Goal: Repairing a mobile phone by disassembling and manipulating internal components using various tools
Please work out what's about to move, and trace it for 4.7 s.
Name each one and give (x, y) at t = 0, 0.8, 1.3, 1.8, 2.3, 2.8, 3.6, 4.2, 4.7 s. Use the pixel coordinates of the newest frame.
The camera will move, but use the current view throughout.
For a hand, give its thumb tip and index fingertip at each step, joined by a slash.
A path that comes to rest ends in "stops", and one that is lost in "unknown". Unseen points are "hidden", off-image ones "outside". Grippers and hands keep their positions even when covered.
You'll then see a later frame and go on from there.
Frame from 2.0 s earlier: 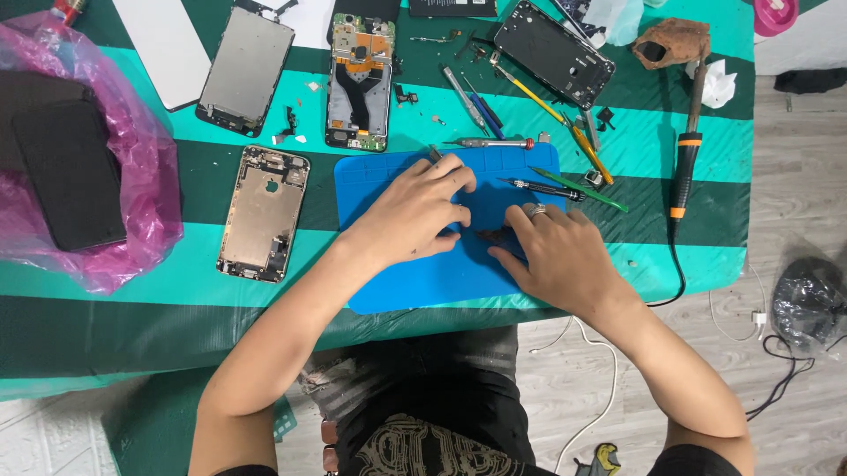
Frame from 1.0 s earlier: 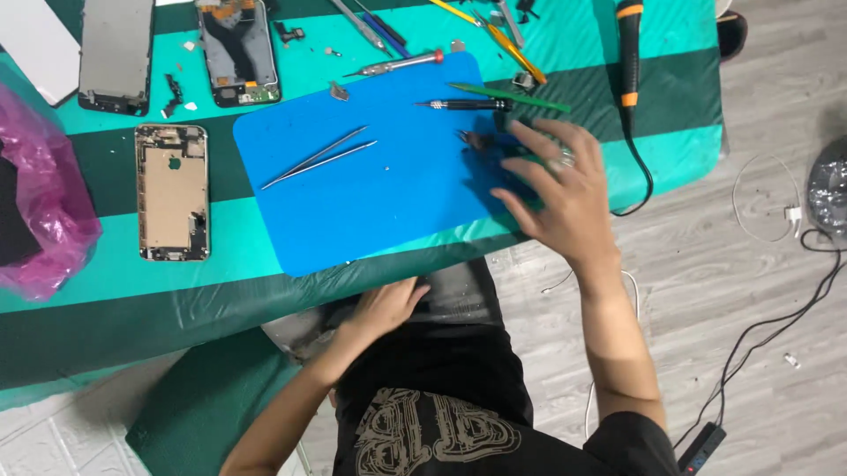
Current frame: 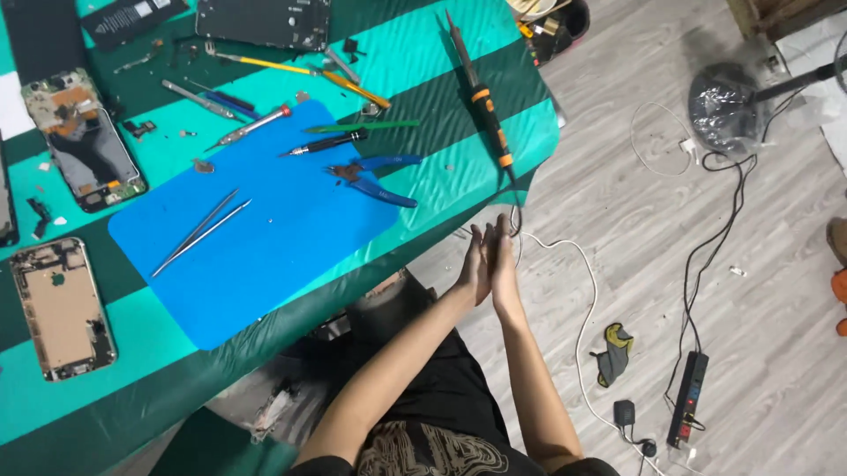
metal tweezers: (201, 233) (201, 233) (201, 233) (201, 233) (201, 233) (201, 233) (228, 214) (229, 234) (235, 231)
left hand: (476, 230)/(493, 212) (446, 218)/(471, 203) (445, 214)/(478, 201) (453, 244)/(471, 232) (387, 302)/(431, 267) (127, 313)/(226, 201) (225, 228)/(214, 218) (221, 238)/(219, 235) (244, 236)/(235, 212)
right hand: (503, 237)/(502, 217) (564, 260)/(542, 211) (595, 219)/(577, 175) (490, 136)/(494, 106) (526, 156)/(492, 122) (421, 158)/(312, 139) (305, 157)/(303, 147) (290, 159)/(298, 148) (302, 151)/(298, 152)

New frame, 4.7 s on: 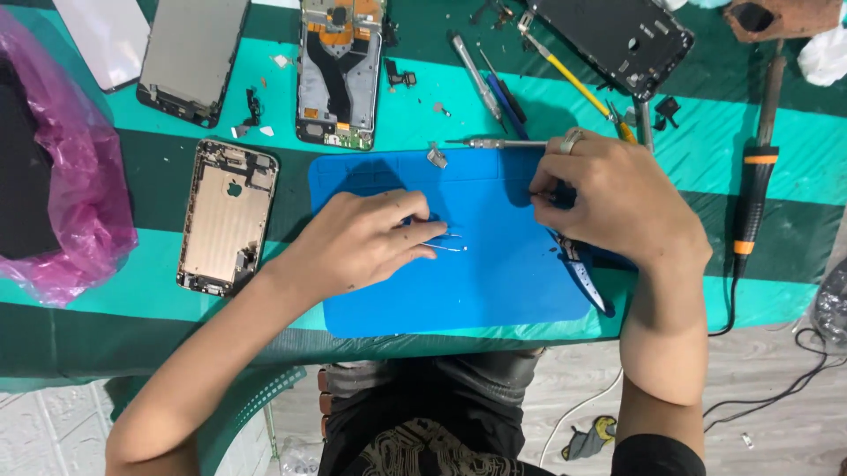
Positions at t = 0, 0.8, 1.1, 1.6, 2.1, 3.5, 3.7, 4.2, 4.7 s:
left hand: (433, 253)/(442, 227) (450, 247)/(455, 242) (450, 244)/(457, 242) (448, 253)/(453, 238) (446, 245)/(448, 238) (450, 245)/(448, 243) stops
right hand: (544, 196)/(541, 195) (566, 174)/(567, 169) (565, 172)/(566, 166) (566, 170)/(569, 160) (569, 167)/(570, 154) stops

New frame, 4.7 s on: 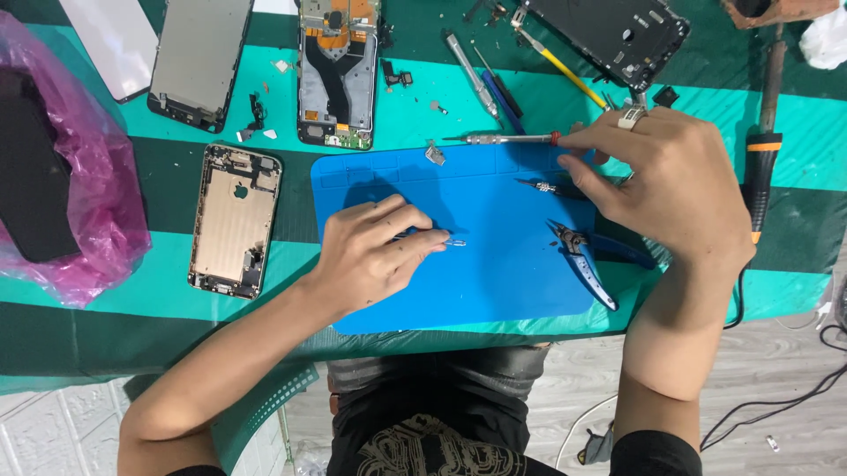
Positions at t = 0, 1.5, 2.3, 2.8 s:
metal tweezers: (426, 239) (390, 202) (366, 197) (368, 205)
black-handled precision knife: (568, 189) (565, 192) (518, 205) (503, 210)
left hand: (446, 235)/(447, 239) (400, 199)/(414, 196) (385, 181)/(395, 178) (394, 191)/(401, 188)
right hand: (566, 155)/(563, 143) (566, 201)/(569, 195) (501, 201)/(499, 197) (468, 208)/(472, 194)

